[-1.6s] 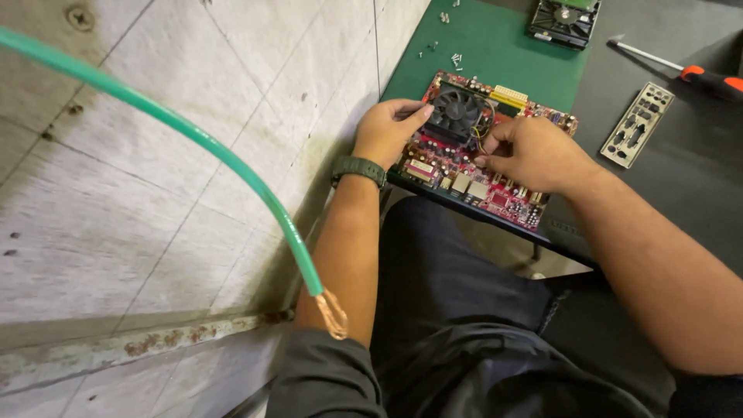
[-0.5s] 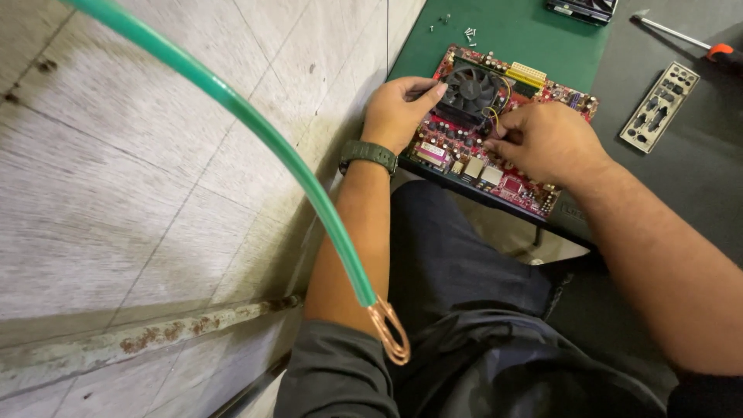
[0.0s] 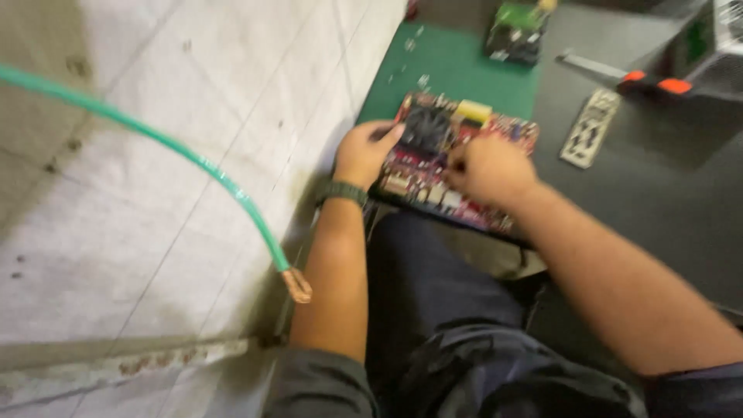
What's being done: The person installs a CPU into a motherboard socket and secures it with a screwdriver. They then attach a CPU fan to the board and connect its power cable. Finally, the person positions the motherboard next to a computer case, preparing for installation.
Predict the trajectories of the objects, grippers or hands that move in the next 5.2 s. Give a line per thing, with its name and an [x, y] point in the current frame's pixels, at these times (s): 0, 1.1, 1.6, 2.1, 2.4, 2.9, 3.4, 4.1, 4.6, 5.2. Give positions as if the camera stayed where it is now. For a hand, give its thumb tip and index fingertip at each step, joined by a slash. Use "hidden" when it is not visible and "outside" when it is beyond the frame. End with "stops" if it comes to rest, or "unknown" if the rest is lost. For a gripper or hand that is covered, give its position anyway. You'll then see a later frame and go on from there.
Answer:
red motherboard with CPU fan: [456, 164] [484, 153] stops
left hand: [402, 129]/[398, 128] [381, 113]/[380, 140] [728, 121]/[713, 82] outside outside outside [659, 204]/[637, 226] [660, 203]/[651, 192] outside [666, 239]/[652, 268]
right hand: [450, 175]/[458, 177] [578, 165]/[578, 126] [656, 127]/[640, 93] [720, 159]/[741, 77] [738, 171]/outside outside/[724, 119] [647, 128]/[630, 161] outside/[698, 139] outside outside

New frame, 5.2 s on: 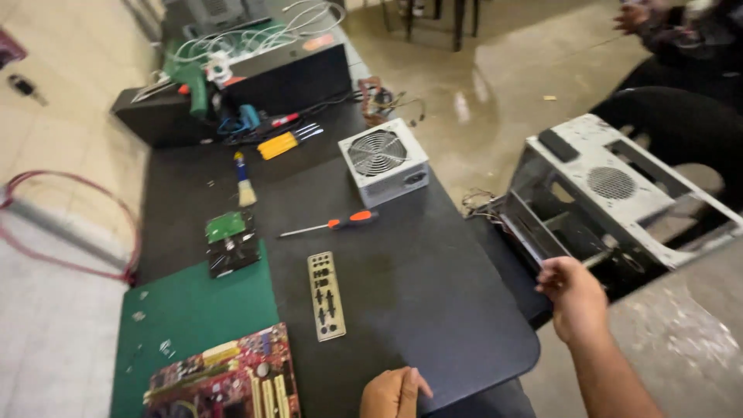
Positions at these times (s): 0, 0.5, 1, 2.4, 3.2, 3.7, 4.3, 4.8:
metal I/O shield plate: [326, 296] [326, 296] [326, 296] [323, 265] [181, 232] [189, 238] [189, 267] [188, 292]
grey power supply unit: [384, 161] [384, 161] [359, 166] [348, 168] stops
left hand: [413, 370]/[430, 389] [421, 400]/[428, 401] [432, 393]/[432, 387] [351, 296]/[317, 260] [201, 237]/[179, 239] [210, 252]/[181, 247] [231, 244]/[201, 244] [262, 233]/[207, 223]
right hand: [555, 262]/[544, 265] [405, 207]/[434, 172] [370, 207]/[377, 163] [352, 242]/[355, 231] [352, 231]/[355, 228] [351, 228]/[355, 225] [350, 233]/[353, 222] [348, 235]/[352, 223]

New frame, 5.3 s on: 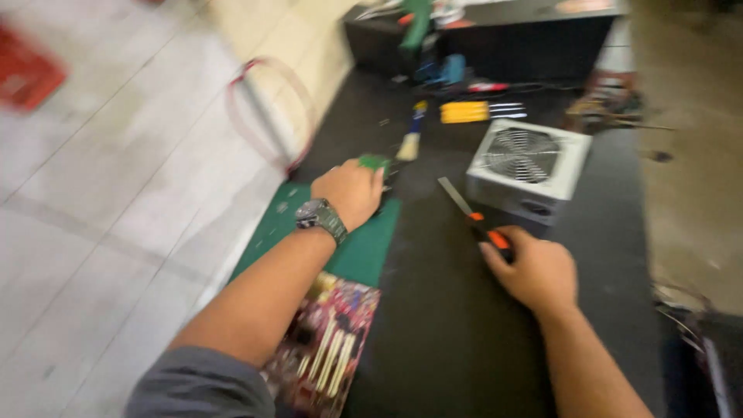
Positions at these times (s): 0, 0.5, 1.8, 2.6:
red motherboard with CPU fan: [313, 345] [313, 345] [302, 334] [297, 335]
orange and black screwdriver: [477, 219] [478, 202] stops
left hand: [384, 176]/[363, 183] [179, 366]/[190, 356] [253, 390]/[204, 362] [225, 388]/[193, 366]
right hand: [487, 252]/[500, 236] [498, 241]/[513, 221] [371, 297]/[376, 298] [366, 301]/[375, 297]

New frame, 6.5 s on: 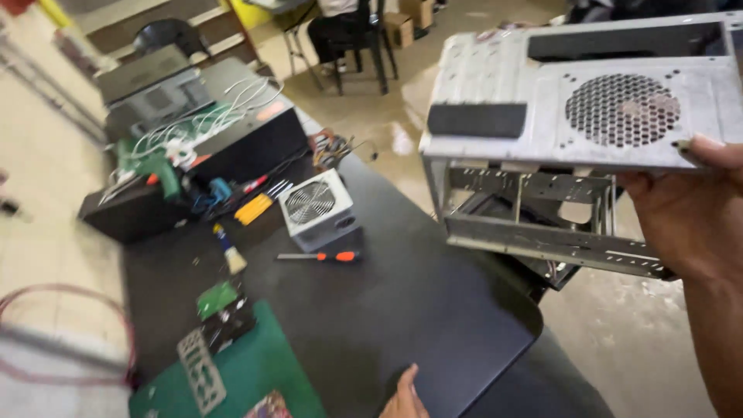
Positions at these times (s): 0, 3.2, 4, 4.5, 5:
metal I/O shield plate: [201, 370] [193, 357] outside outside outside
open metal computer case: [580, 145] [397, 266] stops
left hand: [407, 384]/[412, 367] [195, 382]/[196, 390] outside outside outside
right hand: [693, 144]/[669, 86] [510, 253]/[506, 242] [511, 306]/[511, 257] outside outside

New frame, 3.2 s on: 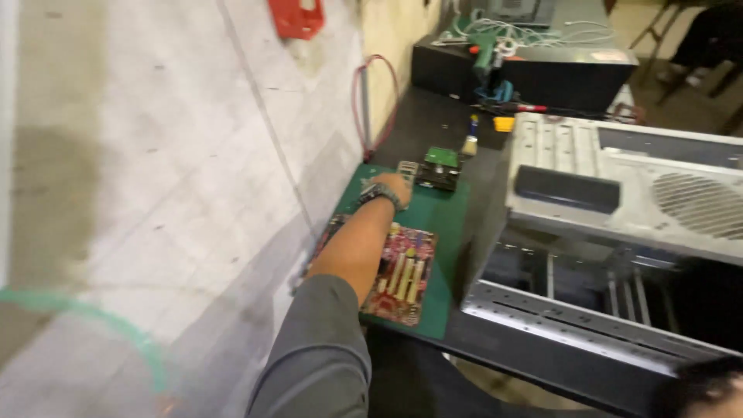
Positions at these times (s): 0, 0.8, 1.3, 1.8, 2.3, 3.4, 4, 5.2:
metal I/O shield plate: [405, 176] [403, 191] [508, 378] [552, 383] outside outside outside outside
open metal computer case: [621, 238] [621, 238] [621, 238] [621, 238] [621, 238] [621, 238] [635, 248] [618, 252]
left hand: [405, 186]/[398, 192] [380, 201]/[381, 209] [464, 371]/[466, 377] [481, 366]/[495, 392] [497, 253]/[465, 195] [503, 273]/[503, 250] [506, 246]/[509, 229] outside/[740, 210]
right hand: [731, 369]/[742, 356] [661, 406]/[724, 374] outside/[526, 397] [591, 403]/[563, 378] outside outside outside outside

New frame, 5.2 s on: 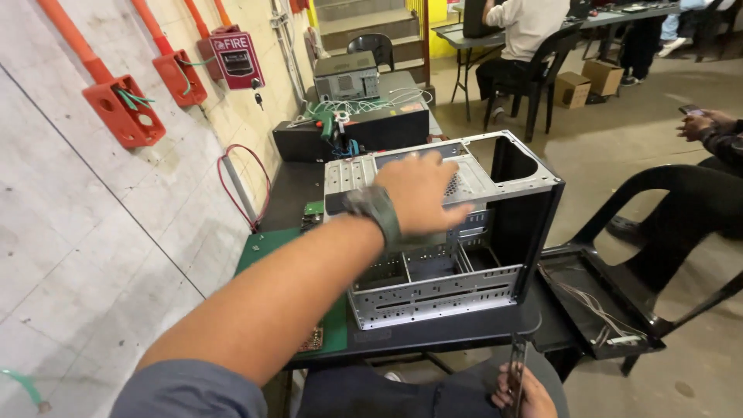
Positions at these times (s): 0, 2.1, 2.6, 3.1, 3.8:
metal I/O shield plate: [517, 374] hidden [539, 190] [542, 169] [424, 276]
open metal computer case: [441, 230] [471, 247] [454, 271] [462, 279] [455, 241]
left hand: [470, 205]/[451, 175] [379, 299]/[369, 289] [422, 356]/[387, 322] [423, 361]/[430, 354] [395, 298]/[391, 266]
right hand: [517, 360]/[501, 369] [577, 199]/[552, 200] [534, 186]/[515, 195] [536, 154]/[526, 177] [435, 286]/[426, 294]

